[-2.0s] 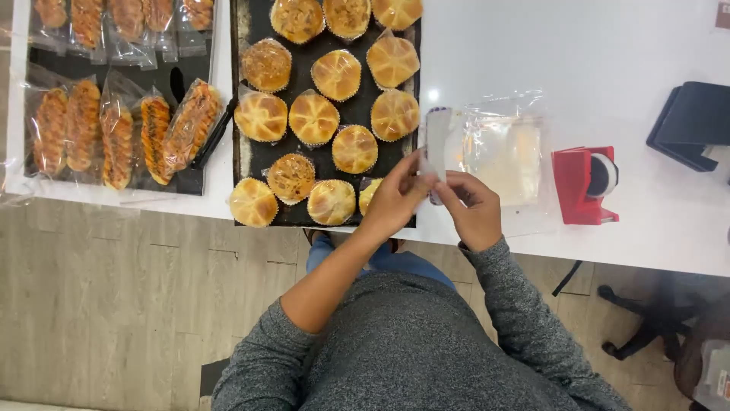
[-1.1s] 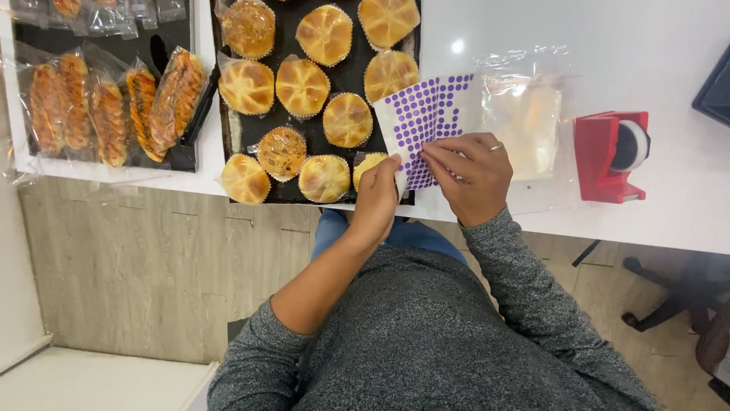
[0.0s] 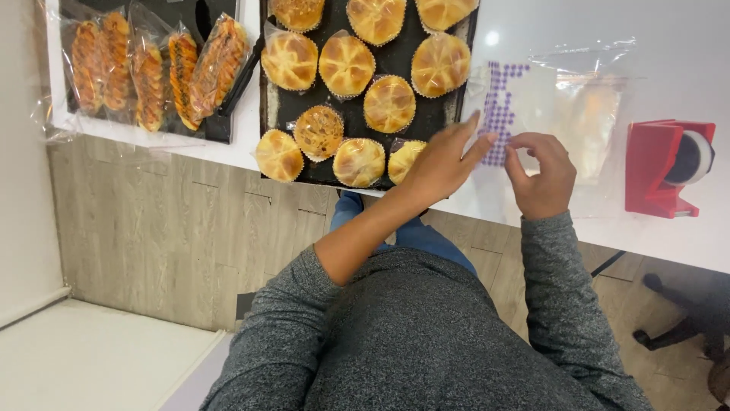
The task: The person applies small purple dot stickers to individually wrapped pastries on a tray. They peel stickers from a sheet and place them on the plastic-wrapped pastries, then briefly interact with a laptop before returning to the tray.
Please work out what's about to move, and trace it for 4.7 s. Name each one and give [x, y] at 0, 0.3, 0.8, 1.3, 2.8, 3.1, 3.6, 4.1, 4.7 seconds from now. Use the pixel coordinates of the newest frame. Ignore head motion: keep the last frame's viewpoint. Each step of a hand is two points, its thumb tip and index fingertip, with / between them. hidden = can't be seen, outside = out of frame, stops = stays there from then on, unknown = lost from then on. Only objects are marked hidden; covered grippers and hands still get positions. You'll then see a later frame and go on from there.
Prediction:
sheet of purple dot stickers: [502, 114] [477, 102] stops
wrapped pale round bun in pink dotted liner: [359, 162] [359, 162] [337, 163] [308, 154] [290, 124] [294, 126] [278, 119] [289, 122] [297, 124]
left hand: [492, 138]/[481, 112] [380, 182]/[361, 135] [304, 139]/[319, 130] [273, 121]/[296, 113] [253, 92]/[269, 106] [264, 86]/[281, 100] [275, 92]/[290, 98] [277, 95]/[288, 100] [283, 98]/[295, 100]
right hand: [508, 145]/[509, 147] [497, 145]/[500, 144] [485, 140]/[492, 137] [347, 168]/[348, 163] [309, 129]/[314, 127] [317, 130]/[324, 127] [303, 135]/[306, 131] [317, 129]/[324, 139] [314, 138]/[310, 135]

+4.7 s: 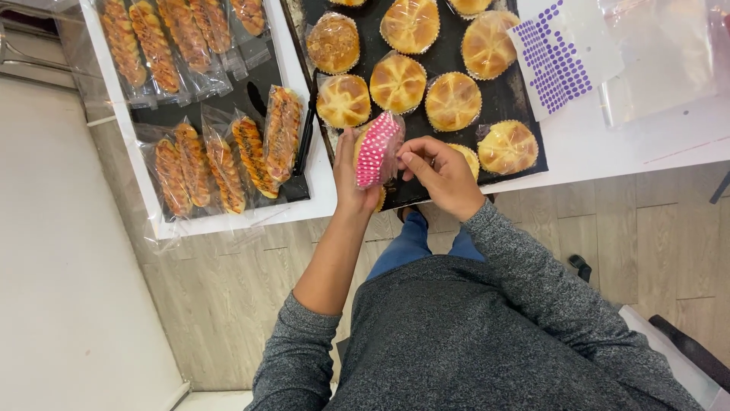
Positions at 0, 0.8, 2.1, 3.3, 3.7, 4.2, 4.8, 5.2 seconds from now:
sheet of purple dot stickers: [561, 56] [561, 56] [387, 139] [370, 179] [367, 175] [372, 170] [576, 68] [547, 87]
wrapped pale round bun in pink dotted liner: [376, 151] [450, 167] stops
left hand: [348, 134]/[357, 132] [367, 215]/[349, 180] [377, 168]/[387, 156] [397, 195]/[369, 171] [390, 188]/[362, 170] [396, 185]/[369, 164] [599, 107]/[552, 64] [366, 179]/[329, 161]
right hand: [405, 155]/[398, 154] [595, 134]/[598, 132] [400, 208]/[396, 204] [409, 185]/[403, 184] [404, 184]/[399, 184] [415, 178]/[411, 157] [633, 115]/[651, 98] [561, 133]/[568, 118]

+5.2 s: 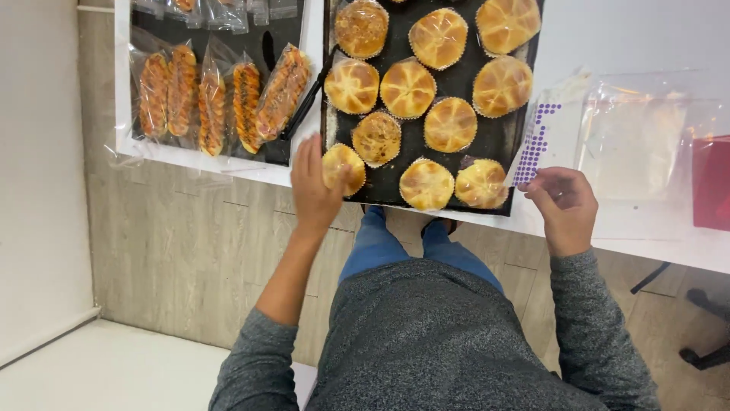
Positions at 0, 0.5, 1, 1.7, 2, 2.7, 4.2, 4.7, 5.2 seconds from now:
sheet of purple dot stickers: [541, 137] [541, 137] [541, 137] [541, 137] [541, 137] [523, 146] [617, 161] [603, 174] [585, 191]
wrapped golden star-patterned bun: [343, 170] [329, 168] [336, 187] [336, 180] stops
wrapped crumb-topped bun in pink dotted liner: [376, 138] [376, 138] [376, 138] [355, 142] [362, 156] [371, 142] stops
left hand: [347, 165]/[318, 136] [272, 149]/[285, 150] [311, 167]/[318, 171] [331, 123]/[337, 130] [307, 122]/[316, 130] [377, 133]/[372, 113] [614, 148]/[634, 139] [627, 162]/[646, 152] [615, 178]/[625, 164]
right hand: [529, 184]/[539, 174] [371, 184]/[382, 162] [379, 177]/[391, 171] [400, 189]/[400, 187] [363, 166]/[363, 167] [543, 161]/[551, 164] [629, 171]/[646, 148] [661, 160]/[673, 152] [653, 170]/[669, 151]

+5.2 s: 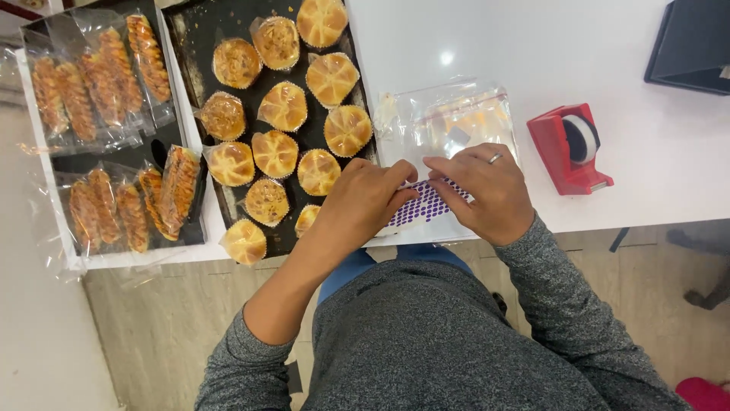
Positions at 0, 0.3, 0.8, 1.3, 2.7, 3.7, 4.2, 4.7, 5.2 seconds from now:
sheet of purple dot stickers: [417, 203] [417, 209] [411, 216] [453, 173] stops
wrapped crumb-topped bun in pink dotted liner: [267, 202] [267, 202] [267, 202] [267, 202] [267, 202] [234, 181] [248, 189] [252, 195] [258, 204]
wrapped golden round bun in pink dotted liner: [318, 172] [318, 172] [318, 172] [318, 172] [291, 173] [299, 180] stops
left hand: [408, 196]/[410, 182] [398, 200]/[400, 186] [406, 205]/[409, 190] [435, 182]/[428, 143] [269, 157]/[278, 152] [196, 174]/[218, 169] [210, 180]/[232, 175] [216, 184]/[237, 179] [231, 186]/[244, 188]
right hand: [437, 180]/[427, 167] [433, 188]/[431, 160] [437, 186]/[420, 169] [479, 180]/[495, 147] [323, 161]/[352, 129] [163, 206]/[165, 171] [186, 211]/[163, 206] [183, 215]/[155, 190] [256, 194]/[282, 156]

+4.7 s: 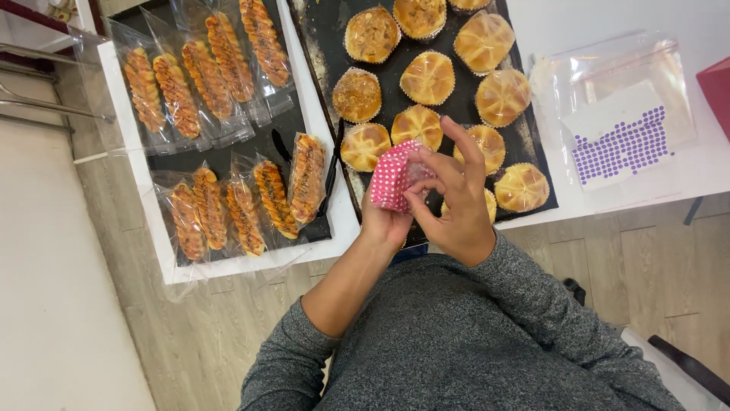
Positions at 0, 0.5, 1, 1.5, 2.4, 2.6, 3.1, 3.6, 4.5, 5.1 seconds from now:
sheet of purple dot stickers: [616, 137] [616, 137] [616, 137] [616, 137] [616, 137] [616, 137] [616, 137] [616, 137] [599, 145] outside
wrapped crumb-topped bun in pink dotted liner: [401, 177] [417, 185] [401, 187] stops
wrapped star-patterned bun in pink dotted liner: [416, 128] [416, 128] [420, 132] [394, 137] [427, 135] stops
left hand: [379, 164]/[395, 159] [404, 163]/[411, 166] [418, 117]/[414, 116] [365, 98]/[380, 101] [369, 141]/[353, 117] [367, 143]/[361, 139] [317, 136]/[336, 122] [348, 134]/[350, 134] [603, 157]/[590, 119] [709, 120]/[707, 108]
right hand: [408, 187]/[422, 149] [478, 159]/[507, 114] [494, 173]/[502, 148] [443, 154]/[436, 154] [496, 174]/[517, 145] [472, 171]/[490, 136] [393, 163]/[423, 120] [462, 155]/[475, 131] [614, 140]/[611, 131] outside

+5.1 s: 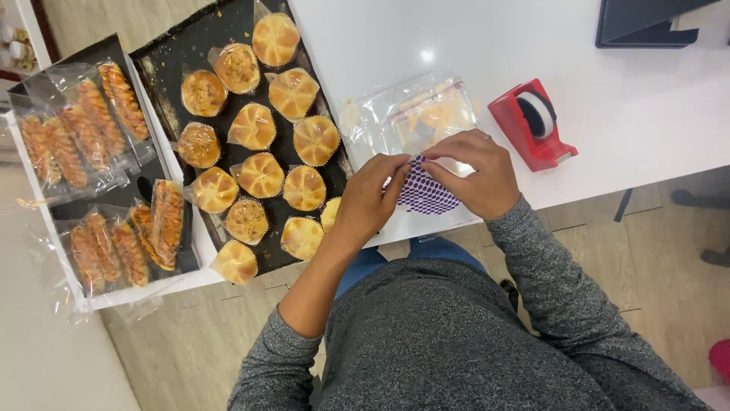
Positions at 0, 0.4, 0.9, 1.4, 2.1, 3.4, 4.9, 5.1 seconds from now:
sheet of purple dot stickers: [429, 186] [433, 178] [436, 175] [444, 189] [430, 201] [422, 191] [364, 198] [364, 198]
wrapped golden-brown bun in pink dotted liner: [316, 139] [316, 139] [316, 139] [316, 139] [316, 139] [316, 139] [286, 172] [308, 164]
left hand: [408, 171]/[412, 159] [418, 170]/[423, 159] [419, 169]/[421, 157] [426, 169]/[425, 158] [419, 167]/[417, 166] [390, 156]/[389, 145] [266, 161]/[277, 156] [297, 141]/[303, 137]
right hand: [425, 167]/[423, 155] [432, 163]/[433, 153] [432, 158]/[432, 125] [434, 160]/[430, 141] [429, 162]/[424, 141] [428, 177]/[430, 132] [297, 209]/[303, 173] [340, 224]/[346, 224]

